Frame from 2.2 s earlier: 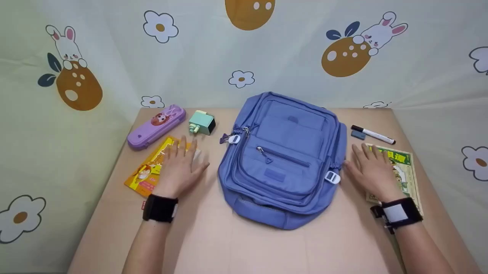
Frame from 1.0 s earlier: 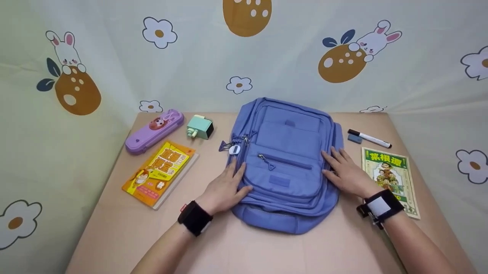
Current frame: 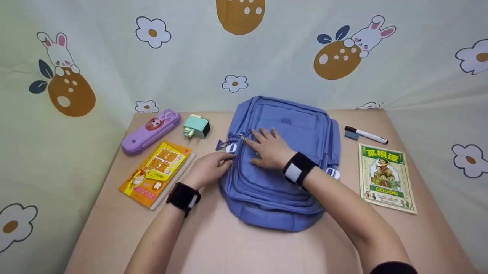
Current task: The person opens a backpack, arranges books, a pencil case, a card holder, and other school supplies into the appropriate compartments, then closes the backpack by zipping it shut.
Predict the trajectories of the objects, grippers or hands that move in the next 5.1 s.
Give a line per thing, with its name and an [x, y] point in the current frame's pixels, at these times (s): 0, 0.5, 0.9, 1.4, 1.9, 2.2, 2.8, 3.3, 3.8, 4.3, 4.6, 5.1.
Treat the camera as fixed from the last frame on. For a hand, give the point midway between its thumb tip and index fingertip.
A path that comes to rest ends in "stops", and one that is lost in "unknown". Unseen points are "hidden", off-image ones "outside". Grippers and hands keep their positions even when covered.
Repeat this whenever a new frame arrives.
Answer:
left hand: [230, 160] [222, 149] [222, 149] [221, 150] [218, 165] [216, 171] [215, 171] [215, 172] [212, 186] [219, 198] stops

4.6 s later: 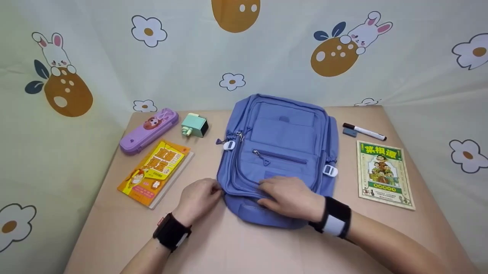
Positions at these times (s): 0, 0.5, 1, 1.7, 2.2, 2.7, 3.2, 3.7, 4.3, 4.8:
left hand: [217, 195] [218, 194] [224, 201] [245, 205] [244, 205] [246, 207] [262, 211] [273, 213] [271, 212] [284, 221]
right hand: [256, 198] [273, 206] [275, 203] [271, 201] [299, 209] [305, 207] [305, 203] [303, 202] [316, 204] [311, 198]

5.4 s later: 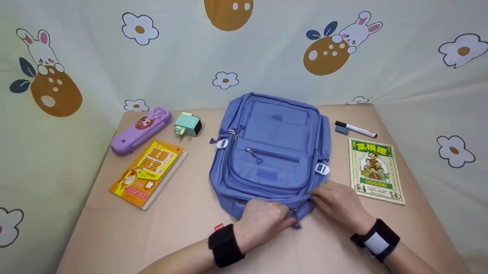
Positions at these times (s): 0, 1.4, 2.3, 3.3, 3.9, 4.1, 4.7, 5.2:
left hand: [284, 220] [264, 200] [266, 201] [297, 204] [291, 204] [291, 205] [298, 203] [302, 202]
right hand: [306, 197] [295, 219] [313, 208] [312, 212] [324, 200] [327, 195] stops

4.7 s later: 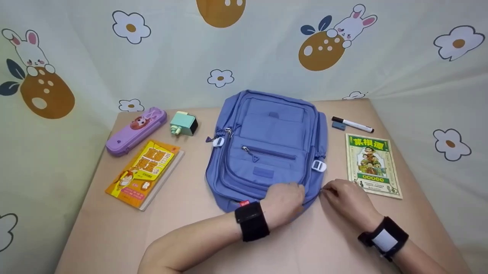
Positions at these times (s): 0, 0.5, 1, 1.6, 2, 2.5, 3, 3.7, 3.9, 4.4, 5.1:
left hand: [296, 200] [300, 199] [298, 198] [296, 199] [296, 199] [296, 199] [298, 200] [240, 181] [228, 172] [230, 147] [232, 136]
right hand: [321, 193] [322, 192] [324, 183] [324, 168] [324, 161] [323, 159] [295, 194] [298, 179] [300, 173] [304, 166] [313, 155]

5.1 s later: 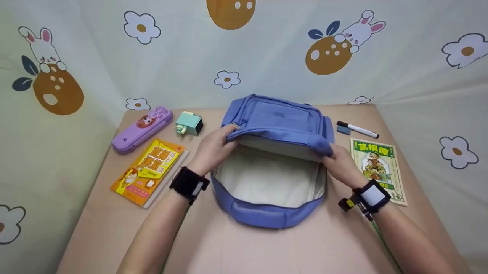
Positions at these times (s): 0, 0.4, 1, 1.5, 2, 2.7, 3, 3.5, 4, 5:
orange and yellow book: [149, 173] [149, 173] [152, 172] [153, 173] [154, 172] [161, 179] [172, 190] [210, 210] [252, 198] [256, 176]
left hand: [238, 137] [229, 145] [151, 168] [143, 180] [132, 179] [144, 173] [155, 180] [194, 198] [235, 188] [241, 167]

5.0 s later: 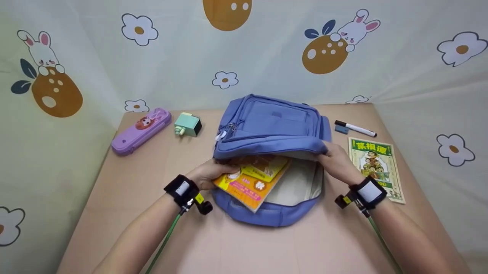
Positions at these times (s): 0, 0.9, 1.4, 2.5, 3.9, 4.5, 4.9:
left hand: [239, 167] [239, 159] [244, 156] [221, 146] [229, 140] stops
right hand: [310, 155] [310, 158] [310, 158] [312, 158] [307, 154] [364, 168] [375, 179]

